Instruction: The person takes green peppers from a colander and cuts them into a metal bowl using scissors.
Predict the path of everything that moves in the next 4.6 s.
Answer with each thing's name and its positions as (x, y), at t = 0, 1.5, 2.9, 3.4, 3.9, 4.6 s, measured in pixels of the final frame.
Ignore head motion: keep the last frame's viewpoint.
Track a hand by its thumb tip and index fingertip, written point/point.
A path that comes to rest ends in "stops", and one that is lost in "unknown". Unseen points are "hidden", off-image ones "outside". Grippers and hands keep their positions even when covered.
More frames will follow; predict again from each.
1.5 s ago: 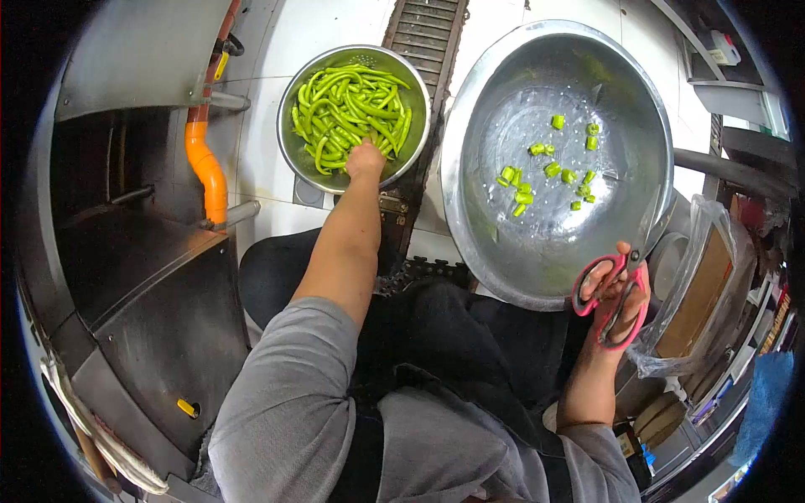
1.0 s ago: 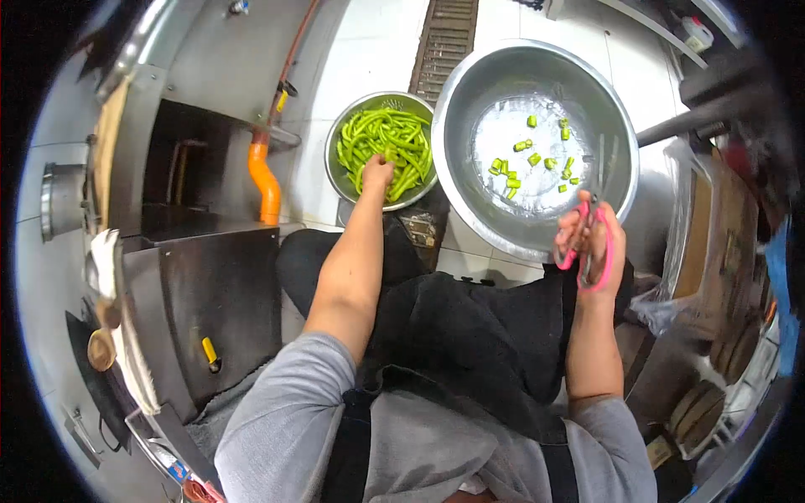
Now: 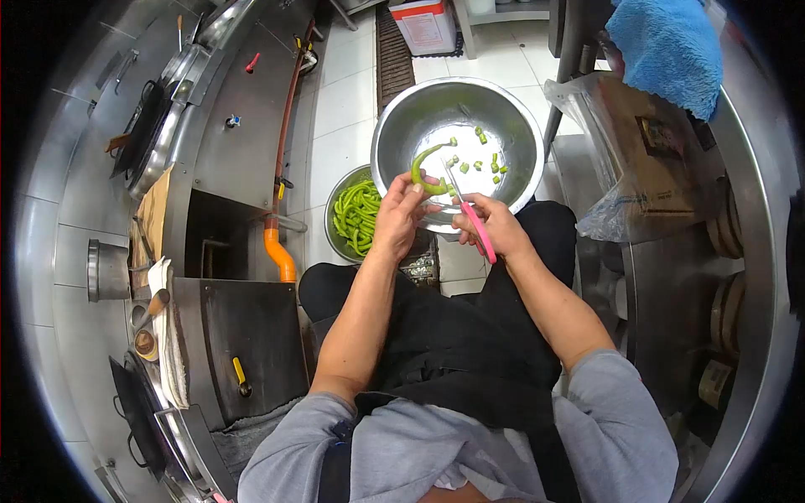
curved green pepper: (416, 166) (424, 169) (439, 175) (416, 165) (433, 161) (448, 174)
left hand: (419, 184)/(424, 174) (421, 176)/(430, 170) (433, 180)/(436, 175) (406, 165)/(407, 167) (420, 162)/(422, 164) (442, 181)/(439, 174)

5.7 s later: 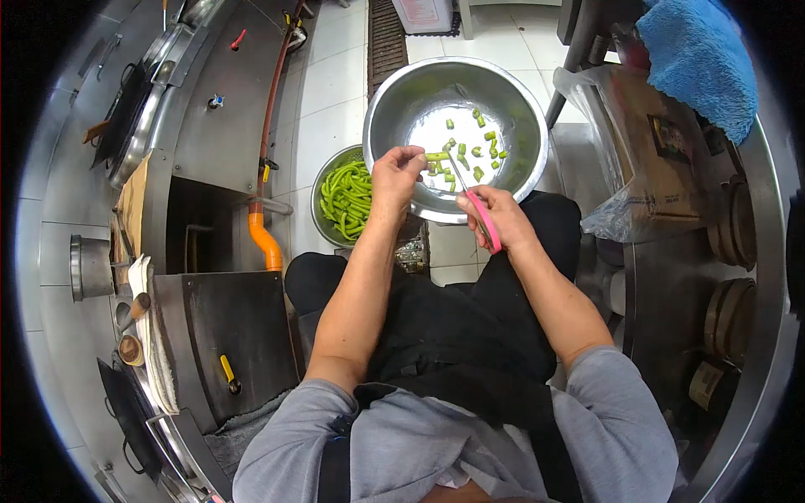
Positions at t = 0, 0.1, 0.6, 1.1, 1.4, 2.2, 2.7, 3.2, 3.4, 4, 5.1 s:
pink-handled scissors: (469, 195) (467, 194) (471, 193) (468, 194) (465, 196) (467, 197) (469, 187) (462, 160) (463, 155) (470, 178) (472, 195)
curved green pepper: (435, 156) (429, 150) (451, 159) (433, 150) (445, 157) (437, 156) hidden hidden hidden hidden hidden
slender green pepper: hidden hidden hidden hidden hidden hidden hidden hidden hidden (317, 171) (418, 160)
left hand: (425, 158)/(422, 152) (418, 154)/(416, 149) (444, 164)/(443, 157) (432, 156)/(428, 150) (443, 159)/(439, 153) (432, 158)/(431, 153) (329, 151)/(326, 146) (375, 214)/(372, 205) (377, 215)/(375, 209) (324, 188)/(320, 183) (398, 170)/(400, 161)
right hand: (458, 201)/(460, 203) (456, 203)/(458, 201) (459, 202)/(457, 194) (457, 202)/(457, 199) (454, 209)/(452, 197) (455, 203)/(458, 202) (464, 190)/(459, 182) (465, 166)/(462, 162) (466, 158)/(465, 157) (463, 186)/(460, 173) (462, 204)/(461, 199)

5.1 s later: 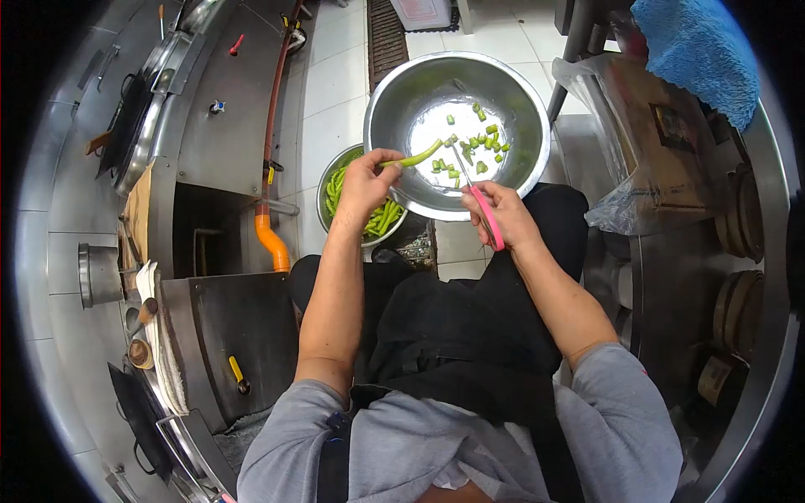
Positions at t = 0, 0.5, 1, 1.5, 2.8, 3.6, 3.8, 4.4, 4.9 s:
pink-handled scissors: (473, 191) (470, 191) (462, 195) (465, 195) (467, 193) (472, 188) (467, 182) (463, 157) (462, 183)
slender green pepper: (418, 157) (437, 166) (427, 159) (415, 150) (446, 163) hidden hidden hidden hidden
left hand: (398, 168)/(400, 159) (421, 175)/(424, 168) (422, 165)/(418, 156) (411, 159)/(408, 151) (444, 168)/(442, 162) (336, 167)/(331, 159) (355, 198)/(353, 199) (380, 220)/(379, 222) (354, 205)/(351, 215)
right hand: (463, 201)/(463, 196) (460, 202)/(457, 193) (452, 209)/(451, 197) (456, 206)/(456, 199) (455, 206)/(456, 195) (462, 192)/(460, 184) (460, 183)/(456, 177) (461, 157)/(467, 157) (455, 194)/(451, 177)

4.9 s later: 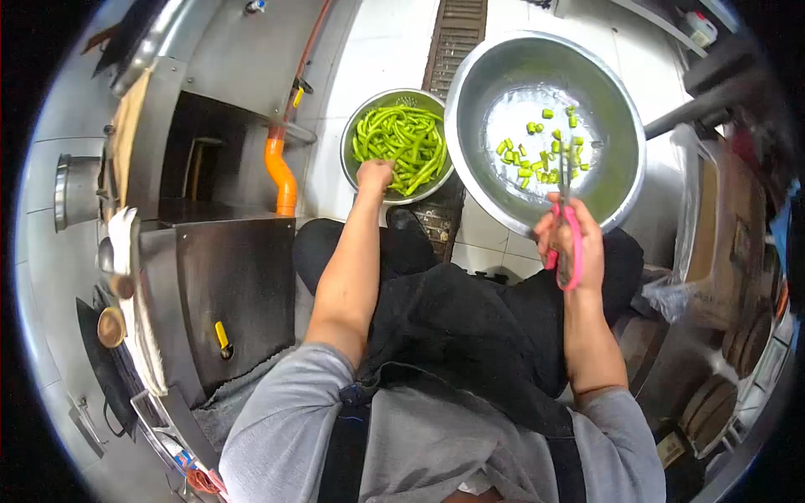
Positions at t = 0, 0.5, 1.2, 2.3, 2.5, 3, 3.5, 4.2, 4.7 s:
pink-handled scissors: (563, 214) (566, 236) (577, 232) (564, 235) (563, 236) stops
tapered green pepper: hidden (432, 129) (518, 179) (534, 193) (522, 179) (544, 199) (535, 174) (515, 164) (543, 198)
left hand: (394, 161)/(386, 170) (408, 169)/(410, 168) (493, 210)/(490, 203) (507, 204)/(508, 213) (496, 190)/(498, 202) (527, 208)/(524, 219) (519, 183)/(521, 196) (511, 180)/(508, 164) (539, 208)/(537, 196)
right hand: (554, 225)/(550, 198) (553, 246)/(555, 217) (567, 243)/(562, 223) (555, 244)/(548, 229) (553, 247)/(545, 233) (551, 247)/(546, 226) (543, 253)/(539, 228) stops

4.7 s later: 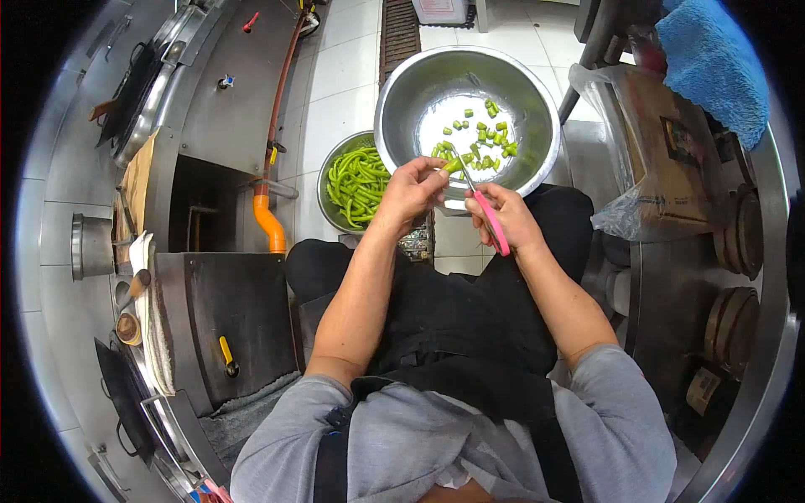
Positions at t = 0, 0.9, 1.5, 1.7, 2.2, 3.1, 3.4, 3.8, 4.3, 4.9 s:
pink-handled scissors: (477, 196) (476, 195) (474, 198) (476, 197) (489, 184) (524, 155) (498, 161) (494, 153) (448, 140) (471, 210)
left hand: (448, 173)/(448, 168) (449, 169)/(446, 165) (454, 170)/(450, 164) (455, 167)/(449, 160) (357, 135)/(351, 124) (386, 205)/(386, 207) (395, 216)/(392, 216) (393, 208)/(393, 209) (391, 206)/(390, 208) (340, 136)/(345, 140)
right hand: (466, 205)/(466, 197) (465, 205)/(466, 199) (462, 208)/(462, 198) (465, 204)/(466, 199) (488, 182)/(478, 180) (539, 157)/(517, 146) (502, 148)/(496, 150) (490, 155)/(492, 149) (437, 140)/(453, 141) (456, 224)/(466, 201)

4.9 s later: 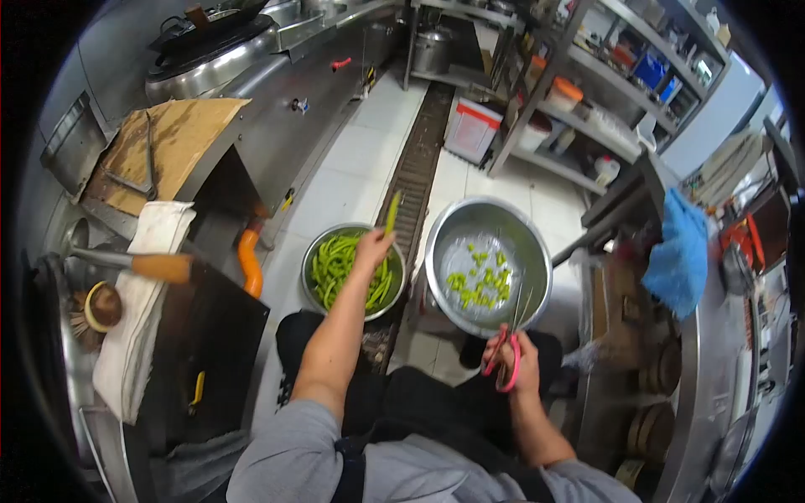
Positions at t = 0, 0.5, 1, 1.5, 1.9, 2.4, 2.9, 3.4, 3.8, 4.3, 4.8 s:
pink-handled scissors: (511, 337) (504, 328) (488, 323) (493, 331) (490, 334) (488, 332) (484, 342) (485, 336) (481, 341) (482, 339) (544, 334)
straight green pepper: (391, 214) (486, 277) (469, 289) (485, 303) (470, 295) (477, 303) (470, 288) (474, 302) (480, 299) (469, 292) hidden
left hand: (395, 234)/(392, 238) (462, 284)/(460, 279) (453, 287)/(451, 281) (472, 304)/(470, 301) (460, 298)/(459, 291) (469, 307)/(472, 299) (463, 294)/(464, 286) (466, 305)/(466, 297) (475, 302)/(473, 296) (466, 298)/(467, 287) (365, 263)/(361, 258)
right hand: (503, 345)/(502, 329) (494, 335)/(499, 318) (481, 323)/(479, 325) (484, 335)/(482, 327) (483, 337)/(479, 335) (482, 333)/(478, 330) (477, 347)/(475, 340) (478, 340)/(474, 337) (475, 346)/(473, 336) (475, 342)/(473, 339) (542, 329)/(539, 322)

